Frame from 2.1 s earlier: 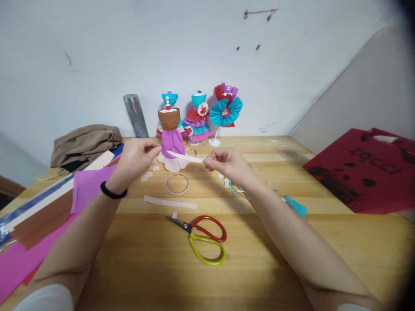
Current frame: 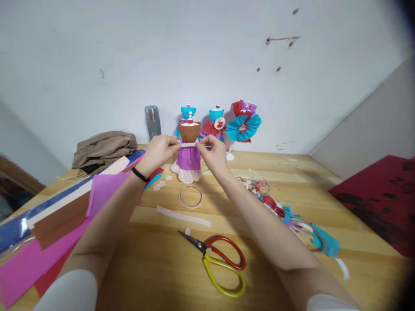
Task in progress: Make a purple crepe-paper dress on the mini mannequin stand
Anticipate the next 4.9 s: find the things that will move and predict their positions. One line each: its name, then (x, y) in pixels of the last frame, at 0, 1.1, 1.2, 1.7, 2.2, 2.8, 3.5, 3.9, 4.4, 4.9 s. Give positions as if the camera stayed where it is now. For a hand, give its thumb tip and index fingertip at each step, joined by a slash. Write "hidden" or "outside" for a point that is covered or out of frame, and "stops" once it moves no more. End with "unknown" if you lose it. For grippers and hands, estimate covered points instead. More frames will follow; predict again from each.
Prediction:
mini mannequin in purple and brown paper dress: (189, 152) (189, 152) (189, 152) (189, 152) (189, 152) (189, 152) (191, 152) (193, 155) (196, 156) (197, 157)
short pale paper waistband strip: (188, 145) (189, 144) (189, 144) (190, 143) (190, 143) (189, 144) (191, 148) (192, 152) stops
left hand: (180, 146)/(178, 153) (183, 144)/(183, 146) (183, 144)/(182, 146) (184, 144)/(183, 145) (183, 144)/(181, 148) (181, 144)/(181, 149) (185, 147)/(182, 150) (187, 148)/(190, 148) (191, 145)/(186, 140) (190, 145)/(186, 145)

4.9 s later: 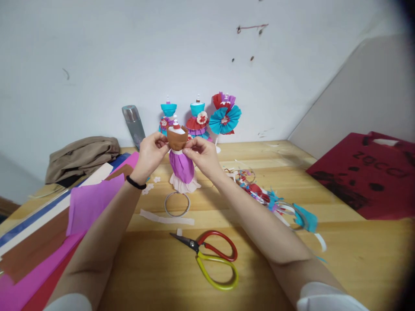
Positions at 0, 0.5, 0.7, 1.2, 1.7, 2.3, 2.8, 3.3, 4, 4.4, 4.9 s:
left hand: (172, 144)/(169, 145) (176, 148)/(176, 148) (179, 155)/(183, 149) (179, 162)/(183, 145) (177, 164)/(182, 146) (178, 162)/(182, 145) (178, 163)/(183, 146) (179, 163)/(184, 146) (179, 163)/(184, 148) (180, 162)/(185, 147) (181, 159)/(184, 146)
right hand: (183, 150)/(187, 151) (184, 151)/(187, 152) (184, 150)/(188, 152) (188, 146)/(190, 147) (187, 151)/(185, 151) (184, 152)/(188, 156) (184, 153)/(189, 157) (184, 153)/(190, 159) (183, 155)/(192, 162) (186, 160)/(185, 162) (177, 166)/(185, 158)

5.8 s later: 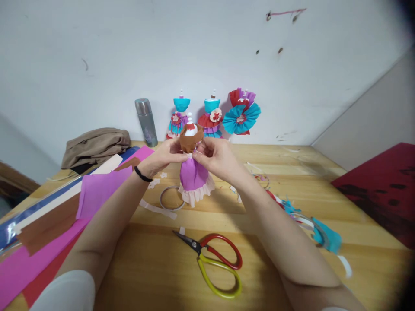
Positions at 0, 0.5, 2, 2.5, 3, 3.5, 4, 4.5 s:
short pale paper waistband strip: (191, 155) (193, 155) (200, 157) (197, 155) stops
left hand: (191, 159)/(197, 144) (193, 157)/(197, 141) (202, 159)/(204, 148) (197, 155)/(198, 151) (198, 155)/(202, 147) (197, 155)/(202, 147) (198, 154)/(202, 150) (201, 153)/(201, 152)
right hand: (194, 155)/(203, 156) (200, 152)/(207, 155) (210, 153)/(217, 158) (211, 154)/(213, 160) (211, 143)/(214, 147) (214, 143)/(218, 147) (208, 154)/(214, 160) (205, 153)/(209, 156)

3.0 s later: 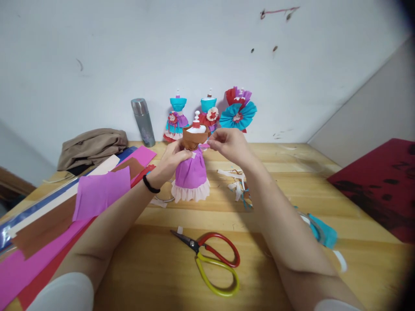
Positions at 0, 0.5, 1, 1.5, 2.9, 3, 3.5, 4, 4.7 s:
left hand: (194, 155)/(198, 146) (194, 155)/(198, 146) (194, 153)/(198, 149) (197, 152)/(198, 151) (201, 154)/(202, 150) (200, 153)/(202, 150) (202, 154)/(202, 148) (205, 155)/(203, 145) (205, 158)/(203, 145)
right hand: (208, 142)/(211, 146) (211, 142)/(215, 147) (204, 153)/(210, 159) (201, 152)/(205, 155) (201, 154)/(206, 160) (199, 155)/(204, 160) (199, 152)/(209, 158) (201, 154)/(211, 156) (206, 152)/(211, 156)

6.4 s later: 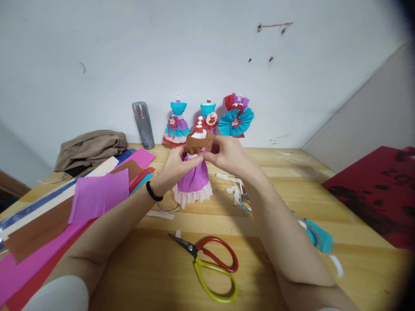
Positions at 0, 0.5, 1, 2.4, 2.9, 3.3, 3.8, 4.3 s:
left hand: (204, 156)/(204, 151) (201, 155)/(200, 153) (201, 155)/(201, 153) (204, 156)/(204, 151) (200, 155)/(204, 150) (186, 159)/(197, 152) (190, 159)/(193, 153) (197, 158)/(196, 148)
right hand: (202, 153)/(209, 155) (200, 152)/(204, 146) (204, 149)/(211, 155) (203, 155)/(200, 160) (204, 159)/(200, 161) (203, 164)/(198, 164) (199, 162)/(194, 157) (197, 159)/(194, 155)

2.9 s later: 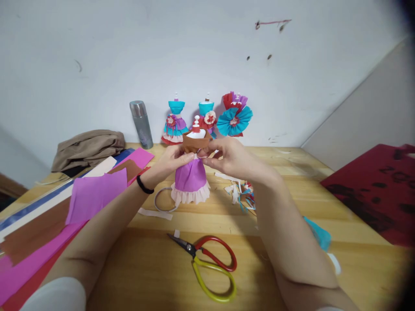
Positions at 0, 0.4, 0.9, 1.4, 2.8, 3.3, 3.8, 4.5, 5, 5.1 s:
short pale paper waistband strip: (194, 155) (190, 157) (188, 154) stops
left hand: (198, 155)/(202, 149) (184, 159)/(195, 152) (188, 158)/(191, 152) (195, 157)/(194, 148) (188, 152)/(187, 150) (189, 153)/(190, 150) (188, 154)/(190, 150) (176, 148)/(177, 150) (187, 155)/(189, 152) (187, 154)/(189, 151)
right hand: (202, 159)/(198, 161) (201, 163)/(196, 163) (197, 161)/(193, 157) (195, 159)/(193, 154) (186, 153)/(184, 147) (188, 154)/(185, 148) (185, 155)/(184, 148) (186, 156)/(184, 145) (187, 156)/(185, 149) (185, 157)/(185, 149)

